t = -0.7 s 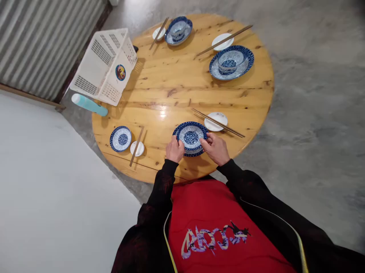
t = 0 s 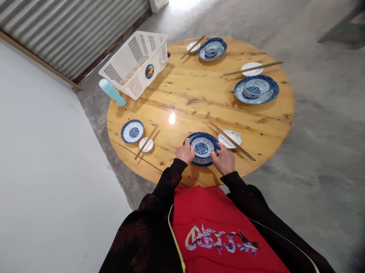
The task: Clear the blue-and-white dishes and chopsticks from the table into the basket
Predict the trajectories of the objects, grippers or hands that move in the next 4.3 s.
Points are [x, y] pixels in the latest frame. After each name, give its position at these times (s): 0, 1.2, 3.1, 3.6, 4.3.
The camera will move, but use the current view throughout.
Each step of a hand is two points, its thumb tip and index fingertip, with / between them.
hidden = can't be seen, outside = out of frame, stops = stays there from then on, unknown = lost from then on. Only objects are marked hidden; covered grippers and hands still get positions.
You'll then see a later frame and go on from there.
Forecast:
blue-and-white bowl stack: [202, 147] [205, 149] [270, 79] [257, 88] [255, 91]
right hand: [212, 151]/[215, 145] [215, 156]/[213, 160] [289, 74]/[290, 80] [270, 81]/[258, 81] [263, 84]/[260, 89]

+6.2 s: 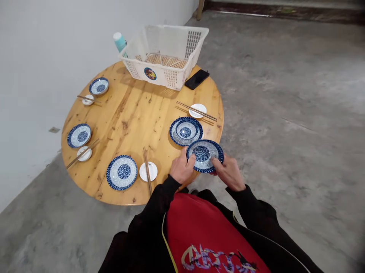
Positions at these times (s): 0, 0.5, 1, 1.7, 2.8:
blue-and-white bowl stack: [204, 155] [189, 128] [189, 129] [186, 129] [253, 116]
left hand: [192, 155]/[189, 148] [180, 133]/[178, 133] [180, 134]/[174, 130] [180, 132]/[175, 133] [241, 120]/[228, 119]
right hand: [211, 158]/[211, 160] [199, 132]/[198, 133] [197, 130]/[196, 122] [190, 132]/[188, 132] [257, 119]/[252, 123]

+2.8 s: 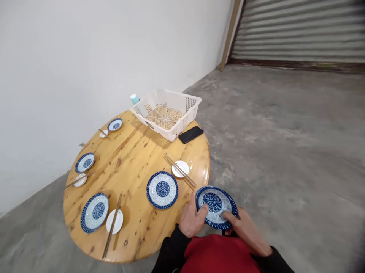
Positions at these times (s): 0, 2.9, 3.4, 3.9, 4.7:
blue-and-white bowl stack: [215, 206] [154, 123] [153, 119] [152, 115] [152, 115]
right hand: [222, 210]/[221, 210] [154, 114]/[156, 116] unknown

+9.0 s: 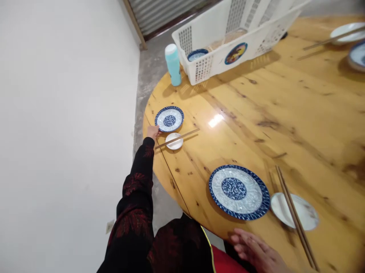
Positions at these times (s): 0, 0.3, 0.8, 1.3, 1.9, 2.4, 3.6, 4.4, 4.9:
blue-and-white plate: [169, 119] [168, 116] [196, 135] [233, 179] [231, 178] [234, 185] outside outside outside
blue-and-white plate: [238, 192] [238, 192] [238, 192] [232, 183] hidden hidden hidden hidden hidden
left hand: [160, 125]/[159, 127] [161, 124]/[160, 124] [179, 140]/[176, 145] [210, 174]/[201, 180] [213, 171]/[205, 174] unknown
right hand: [238, 228]/[233, 228] [238, 209]/[238, 216] [242, 201]/[244, 209] [265, 202]/[252, 208] [248, 197]/[247, 200] [263, 212]/[265, 216] outside unknown

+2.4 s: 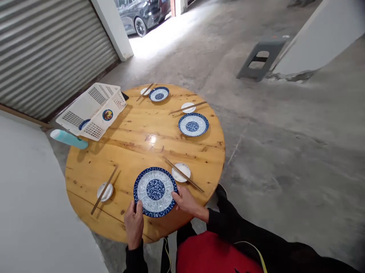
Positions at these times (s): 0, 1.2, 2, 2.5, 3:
blue-and-white plate: [156, 191] [202, 124] [195, 130] [198, 126] [202, 86]
right hand: [171, 194]/[174, 195] [214, 118]/[218, 119] unknown

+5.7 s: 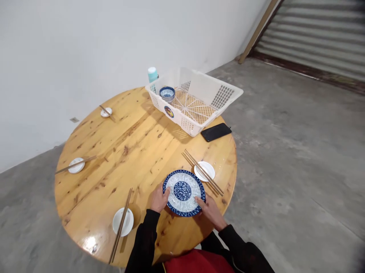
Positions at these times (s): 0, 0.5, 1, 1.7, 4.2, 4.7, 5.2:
blue-and-white plate: [183, 192] [204, 204] [328, 203] [298, 101] [197, 117] [197, 117] hidden
pair of wooden chopsticks: [204, 172] [204, 172] [204, 172] [204, 172] [195, 173] [202, 180] [218, 199]
left hand: [167, 188]/[168, 186] [181, 196]/[180, 199] [286, 197]/[278, 198] [264, 109]/[262, 120] [219, 182]/[215, 194] [235, 209]/[229, 209] [256, 235]/[255, 236]

